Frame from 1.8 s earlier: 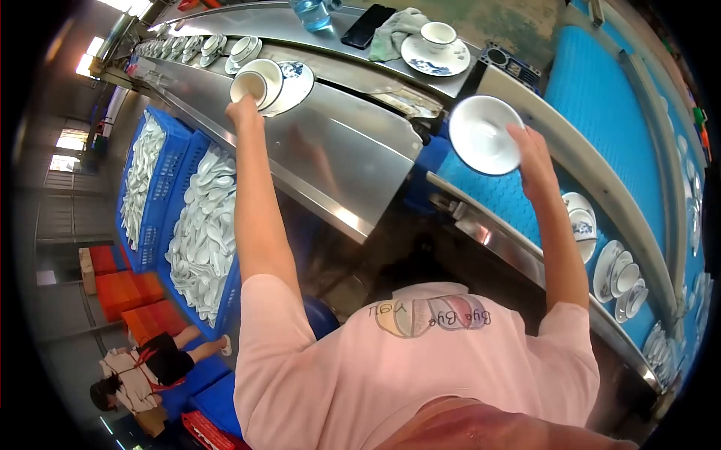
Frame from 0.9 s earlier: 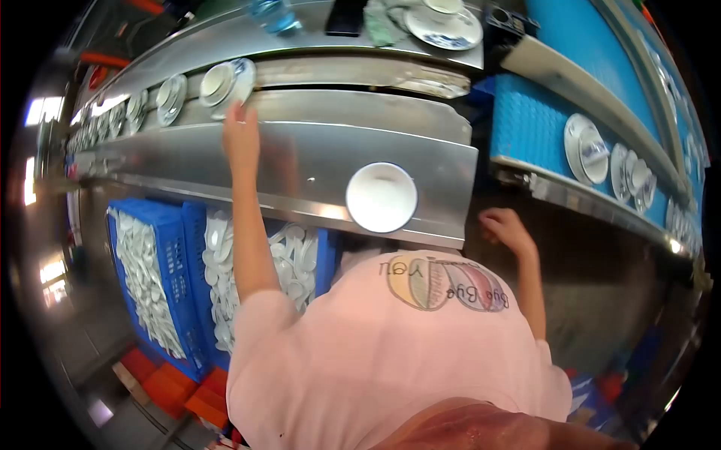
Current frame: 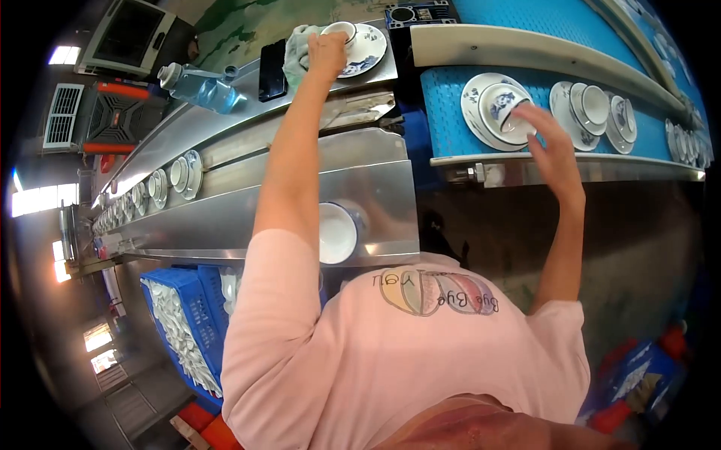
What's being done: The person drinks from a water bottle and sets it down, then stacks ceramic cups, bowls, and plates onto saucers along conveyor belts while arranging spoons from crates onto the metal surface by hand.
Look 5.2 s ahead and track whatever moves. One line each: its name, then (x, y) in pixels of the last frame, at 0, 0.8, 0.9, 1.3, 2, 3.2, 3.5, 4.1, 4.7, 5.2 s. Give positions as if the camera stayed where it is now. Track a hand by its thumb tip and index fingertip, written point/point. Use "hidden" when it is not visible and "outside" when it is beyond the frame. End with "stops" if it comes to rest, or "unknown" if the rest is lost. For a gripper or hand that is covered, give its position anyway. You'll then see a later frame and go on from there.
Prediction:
white bowl with blue rim: (336, 233) (270, 181) (237, 157) (272, 99) (338, 49) (350, 37) stops
plate, bowl and cup set: (498, 110) (452, 105) (413, 113) (359, 190) (363, 193) (235, 153) (166, 179) stops
plate, bowl and cup set: (579, 114) (579, 114) (579, 114) (579, 114) (579, 114) (288, 139) (214, 162) stops
plate, bowl and cup set: (621, 124) (621, 124) (621, 124) (621, 124) (621, 124) (621, 124) (621, 124) (509, 98) (290, 134) (290, 134)
bunch of white spoons: hidden hidden hidden hidden hidden hidden hidden hidden (212, 297) (154, 227)
left hand: (345, 52)/(345, 45) (242, 183)/(239, 182) (220, 166)/(218, 164) (246, 98)/(247, 97) (310, 48)/(312, 55) (208, 169)/(208, 168) (186, 209)/(182, 207) (236, 285)/(235, 285) (211, 293)/(215, 293) (153, 218)/(154, 221)
right hand: (537, 135)/(521, 111) (476, 80)/(467, 63) (442, 85)/(433, 69) (367, 157)/(360, 143) (332, 47)/(338, 43) (304, 117)/(308, 99) (509, 66)/(504, 40) (539, 88)/(542, 76) (513, 98)/(510, 77) (523, 116)/(508, 93)

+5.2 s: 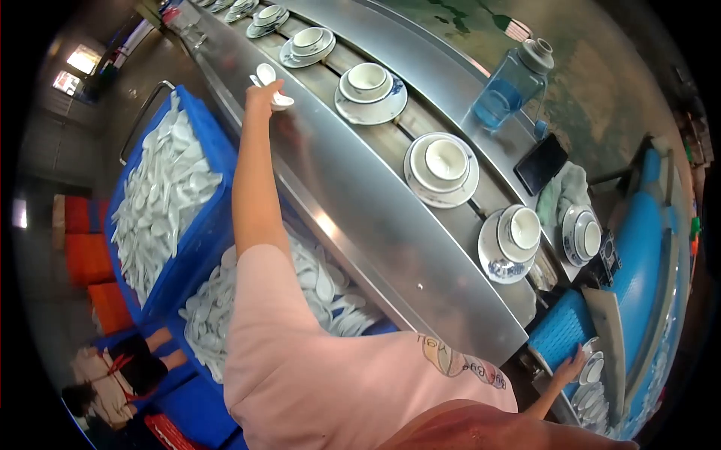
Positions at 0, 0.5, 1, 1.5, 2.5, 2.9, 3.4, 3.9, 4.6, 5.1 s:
plate, bowl and cup set: hidden (590, 359) (590, 359) (590, 359) (574, 317) (520, 314) (505, 346) stops
plate, bowl and cup set: hidden hidden (589, 388) (589, 388) (589, 388) (589, 388) (589, 388) (567, 350) (566, 336) (566, 336)
plate, bowl and cup set: hidden hidden hidden (592, 400) (592, 400) (592, 400) (592, 400) (592, 400) (592, 400) (575, 372)
bunch of white spoons: (270, 88) (314, 91) (402, 148) (411, 168) hidden hidden hidden hidden hidden hidden
bunch of white spoons: hidden hidden hidden hidden (310, 270) (337, 285) (350, 301) (312, 306) (462, 249) (488, 273)
left hand: (282, 80)/(277, 82) (312, 75)/(312, 77) (412, 151)/(407, 138) (416, 174)/(405, 179) (320, 286)/(304, 252) (342, 301)/(336, 277) (359, 316)/(347, 294) (331, 306)/(323, 292) (479, 247)/(471, 239) (495, 278)/(493, 267)
right hand: (572, 360)/(580, 345) (573, 361)/(580, 344) (565, 372)/(569, 365) (479, 326)/(481, 320) (587, 330)/(593, 316) (554, 332)/(560, 315) (589, 359)/(601, 341) (576, 349)/(579, 339) (590, 369)/(598, 355) (567, 352)/(571, 342)

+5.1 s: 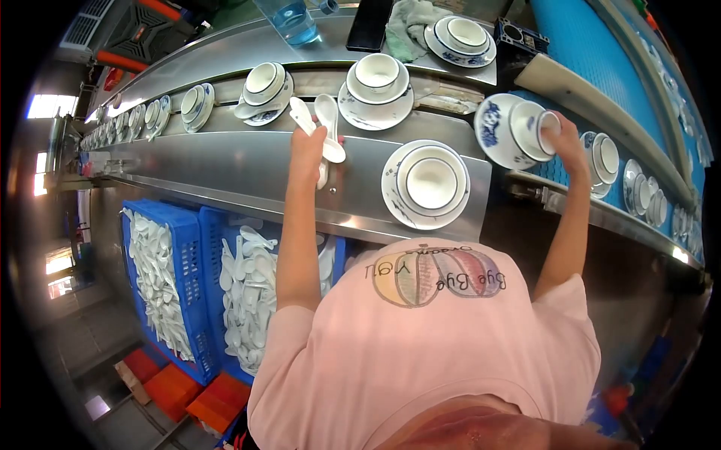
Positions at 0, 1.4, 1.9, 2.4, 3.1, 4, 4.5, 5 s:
plate, bowl and cup set: (515, 130) (334, 103) stops
plate, bowl and cup set: (600, 161) (515, 132) (478, 114) (422, 112) stops
plate, bowl and cup set: (635, 188) (635, 188) (635, 188) (635, 188) (635, 188) (482, 131) (360, 102) (360, 102)
plate, bowl and cup set: hidden (626, 183) (626, 183) (626, 183) (626, 183) (626, 183) (565, 152) (525, 133)
bunch of white spoons: (319, 130) (376, 125) (367, 134) (331, 102) (285, 123) (356, 122) (346, 125) (370, 125)
left hand: (326, 127)/(325, 121) (381, 132)/(378, 121) (379, 131)/(374, 122) (338, 95)/(338, 91) (272, 125)/(264, 124) (351, 120)/(344, 116) (368, 121)/(363, 111) (394, 122)/(394, 124)
right hand: (545, 131)/(541, 117) (529, 121)/(528, 107) (483, 95)/(487, 84) (396, 109)/(392, 108) (570, 140)/(573, 132) (496, 112)/(493, 104) (581, 154)/(585, 142) (531, 126)/(530, 116)

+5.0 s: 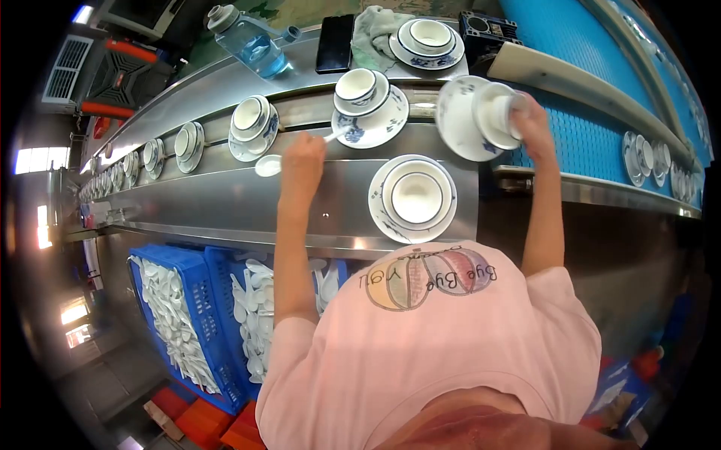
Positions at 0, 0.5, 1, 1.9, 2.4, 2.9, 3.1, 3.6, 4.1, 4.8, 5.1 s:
plate, bowl and cup set: (412, 198) (412, 198) (412, 198) (414, 188) (419, 130) (385, 114) stops
plate, bowl and cup set: (479, 117) (410, 124) (393, 123) (277, 123) stops
plate, bowl and cup set: (636, 157) (636, 157) (636, 157) (636, 157) (636, 157) (591, 145) (580, 143) (485, 130) (479, 125) stops
plate, bowl and cup set: hidden hidden hidden (638, 157) (638, 157) (638, 157) (638, 157) (638, 157) (638, 157) (597, 150) (554, 146)
bunch of white spoons: (287, 157) (331, 161) (344, 159) hidden hidden hidden hidden hidden hidden hidden hidden
bunch of white spoons: hidden hidden hidden (282, 293) (301, 279) (307, 279) (309, 282) (276, 277) (364, 152) (375, 194) (396, 188)
left hand: (319, 147)/(318, 149) (339, 164)/(326, 147) (345, 141)/(328, 138) (289, 295)/(268, 284) (312, 276)/(294, 264) (312, 286)/(298, 274) (318, 286)/(304, 276) (285, 279)/(280, 275) (356, 155)/(364, 137) (370, 195)/(378, 182) (386, 191)/(397, 177)
right hand: (510, 112)/(506, 98) (433, 104)/(435, 92) (410, 130)/(414, 104) (433, 147)/(424, 131) (447, 108)/(445, 95) (608, 136)/(608, 118) (594, 145)/(595, 128) (504, 122)/(498, 105) (565, 102)/(567, 90) (598, 139)/(604, 131) (570, 141)/(567, 128)

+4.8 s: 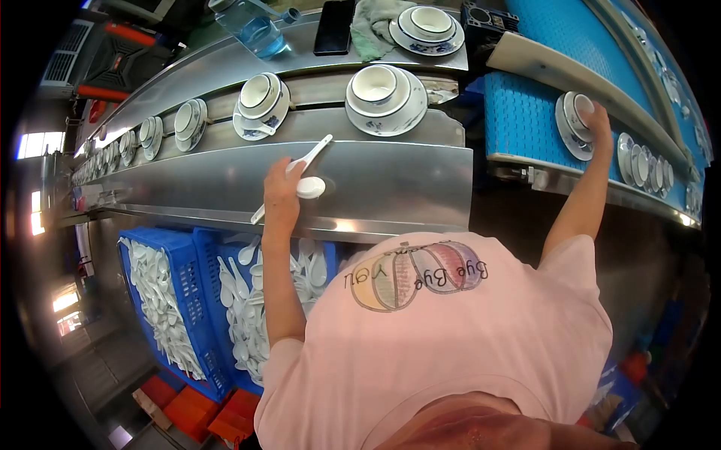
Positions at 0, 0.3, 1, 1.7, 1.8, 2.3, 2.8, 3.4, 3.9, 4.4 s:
plate, bowl and cup set: (577, 124) (514, 119) (179, 122) stops
plate, bowl and cup set: (632, 161) (632, 161) (632, 161) (548, 122) (519, 114) (422, 100) (241, 100) stops
plate, bowl and cup set: hidden hidden hidden (627, 152) (627, 152) (627, 152) (627, 152) (609, 145) (566, 127) (426, 105)
bunch of white spoons: (300, 180) (323, 172) (330, 166) (331, 159) (333, 149) (335, 123) hidden hidden hidden hidden
left hand: (294, 181)/(301, 167) (313, 175)/(323, 160) (332, 156)/(329, 155) (324, 142)/(321, 144) (323, 132)/(319, 128) (326, 135)/(312, 119) (345, 128)/(336, 115) (272, 240)/(253, 234) (330, 255)/(311, 250) (333, 270)/(316, 253)
right hand: (579, 112)/(586, 104) (540, 112)/(537, 97) (589, 105)/(598, 98) (565, 126)/(566, 113) (539, 111)/(539, 95) (443, 80)/(445, 73) (461, 89)/(460, 77) (622, 127)/(617, 118) (590, 122)/(588, 104) (457, 85)/(452, 64)

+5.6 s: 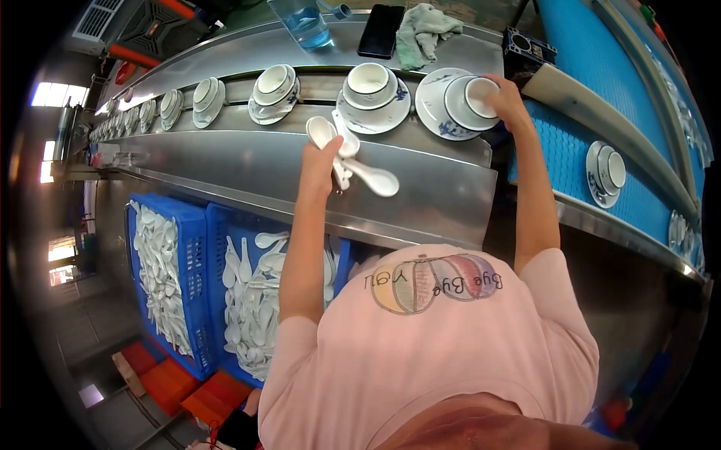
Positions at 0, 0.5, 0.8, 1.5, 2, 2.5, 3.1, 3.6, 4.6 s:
blue-patterned plate: (451, 105) (465, 116) stops
plate, bowl and cup set: (605, 173) (605, 173) (580, 163) (504, 133) (503, 127) stops
plate, bowl and cup set: hidden hidden (662, 212) (662, 212) (662, 212) (662, 212) (644, 201) (626, 192) (499, 129)
bunch of white spoons: (344, 152) (346, 152) (423, 152) (426, 147) (422, 178) (475, 154) (422, 132) (419, 143) (398, 180)
left hand: (339, 138)/(338, 137) (359, 146)/(351, 141) (424, 162)/(414, 146) (440, 141)/(433, 135) (428, 159)/(419, 154) (476, 143)/(471, 138) (426, 123)/(413, 116) (422, 122)/(414, 120) (399, 156)/(392, 154)
right hand: (488, 96)/(479, 79) (600, 132)/(605, 112) (591, 159)/(592, 143) (519, 119)/(516, 111) (588, 139)/(592, 131) (636, 206)/(644, 210) (615, 191)/(620, 187) (630, 164)/(632, 159) (468, 106)/(467, 92)

